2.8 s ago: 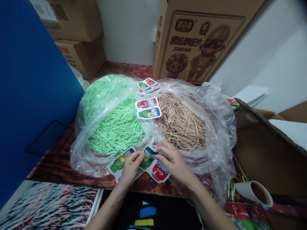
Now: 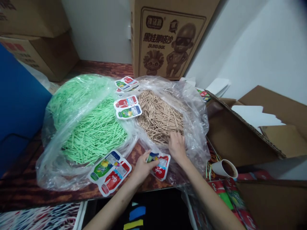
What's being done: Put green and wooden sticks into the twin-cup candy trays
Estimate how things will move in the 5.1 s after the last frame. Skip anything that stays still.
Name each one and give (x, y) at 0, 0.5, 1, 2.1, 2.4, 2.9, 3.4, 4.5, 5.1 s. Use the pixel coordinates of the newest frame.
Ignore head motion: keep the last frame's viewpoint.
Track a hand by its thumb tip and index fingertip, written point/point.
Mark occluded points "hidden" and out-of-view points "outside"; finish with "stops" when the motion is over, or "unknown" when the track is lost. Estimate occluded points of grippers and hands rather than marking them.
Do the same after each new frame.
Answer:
twin-bottle candy pouch: (158, 165) (155, 166) (133, 171) (107, 162) (106, 164) (106, 164) (107, 164) (126, 165) (130, 165)
bunch of brown sticks: hidden (169, 135) (177, 121) (141, 150) (140, 155) (139, 156) (139, 156) (170, 140) (173, 136)
left hand: (161, 160)/(158, 157) (157, 164)/(155, 162) (137, 170)/(135, 167) (112, 161)/(110, 156) (111, 161)/(110, 157) (111, 160)/(110, 156) (112, 160)/(111, 157) (125, 166)/(125, 164) (129, 166)/(129, 165)
right hand: (169, 138)/(168, 139) (169, 131)/(168, 133) (175, 121)/(171, 122) (137, 151)/(134, 151) (136, 155)/(133, 157) (135, 154)/(132, 159) (135, 155)/(131, 158) (168, 140)/(169, 144) (169, 136)/(167, 138)

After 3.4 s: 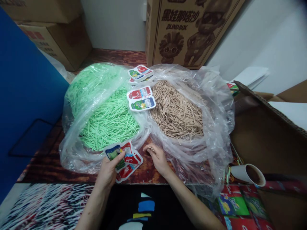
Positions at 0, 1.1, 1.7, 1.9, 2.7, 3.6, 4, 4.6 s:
twin-bottle candy pouch: (120, 155) (139, 158) (143, 159) (145, 158) (143, 155) (133, 157) (92, 164) (76, 144)
twin-bottle candy pouch: (128, 167) (128, 167) (128, 167) (128, 167) (128, 167) (128, 167) (128, 167) (113, 167)
bunch of brown sticks: (152, 150) (186, 137) (192, 133) (176, 140) (152, 149) hidden hidden hidden
left hand: (126, 153)/(124, 148) (138, 160)/(138, 157) (142, 159)/(142, 158) (144, 159)/(145, 158) (144, 157)/(144, 153) (138, 155)/(140, 155) (89, 157)/(91, 156) (74, 139)/(71, 136)
right hand: (148, 149)/(144, 152) (184, 137)/(185, 140) (187, 133)/(184, 134) (181, 130)/(178, 132) (149, 150)/(145, 149) (145, 160)/(141, 162) (147, 154)/(144, 156) (134, 155)/(134, 151)

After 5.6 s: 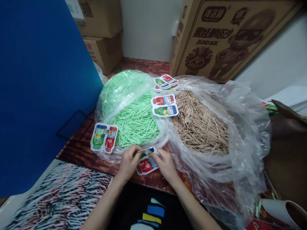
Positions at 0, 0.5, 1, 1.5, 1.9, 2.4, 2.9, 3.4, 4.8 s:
twin-bottle candy pouch: (147, 160) (145, 169) (148, 168) (142, 164) (141, 158) (127, 140) (161, 150) (137, 149) (156, 175)
bunch of green sticks: hidden hidden hidden hidden (142, 109) (152, 121) (159, 138) (167, 157) (169, 156)
left hand: (142, 151)/(142, 154) (138, 157)/(137, 164) (139, 154)/(137, 162) (135, 151)/(134, 160) (134, 146)/(132, 154) (128, 132)/(128, 133) (155, 137)/(154, 143) (140, 140)/(141, 140) (148, 160)/(148, 165)
right hand: (151, 154)/(155, 160) (151, 150)/(149, 152) (144, 114)/(140, 113) (140, 104)/(139, 107) (141, 108)/(140, 110) (149, 120)/(148, 119) (151, 148)/(148, 152) (164, 157)/(160, 159) (166, 155)/(162, 158)

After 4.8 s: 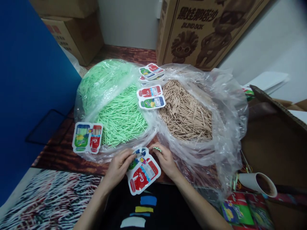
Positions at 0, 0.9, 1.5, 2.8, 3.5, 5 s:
twin-bottle candy pouch: (143, 171) (146, 176) (148, 164) (156, 164) (156, 155) (131, 150)
bunch of green sticks: (157, 149) (147, 130) (151, 132) hidden hidden hidden
left hand: (135, 156)/(136, 161) (140, 159)/(138, 168) (139, 150)/(142, 151) (155, 163)/(154, 160) (158, 154)/(154, 157) (135, 151)/(132, 150)
right hand: (154, 149)/(150, 152) (143, 132)/(139, 133) (149, 124)/(149, 127) (161, 153)/(169, 162) (202, 123)/(196, 121) (155, 152)/(151, 150)

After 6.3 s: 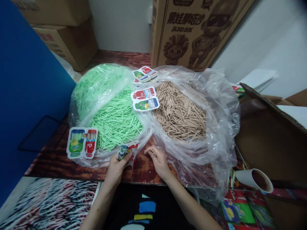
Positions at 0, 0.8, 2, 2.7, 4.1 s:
twin-bottle candy pouch: (82, 142) (82, 142) (82, 142) (82, 142) (72, 173)
twin-bottle candy pouch: (129, 155) (132, 159) (138, 158) (96, 153) (71, 176)
bunch of brown sticks: (153, 153) (153, 153) (141, 149) hidden hidden
left hand: (132, 154)/(130, 153) (134, 157)/(133, 159) (138, 156)/(139, 152) (91, 151)/(93, 149) (74, 170)/(78, 168)
right hand: (149, 151)/(145, 154) (148, 151)/(145, 155) (144, 144)/(141, 134) (111, 153)/(106, 149) (87, 170)/(75, 170)

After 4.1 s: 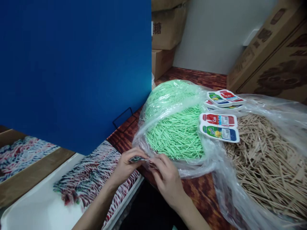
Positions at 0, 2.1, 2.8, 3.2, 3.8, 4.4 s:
left hand: (147, 160)/(148, 160) (81, 189)/(80, 191) unknown
right hand: (154, 166)/(147, 160) (157, 185)/(154, 183) (173, 185)/(168, 182) (192, 196)/(188, 193) (245, 182)/(235, 175) (191, 201)/(184, 193)

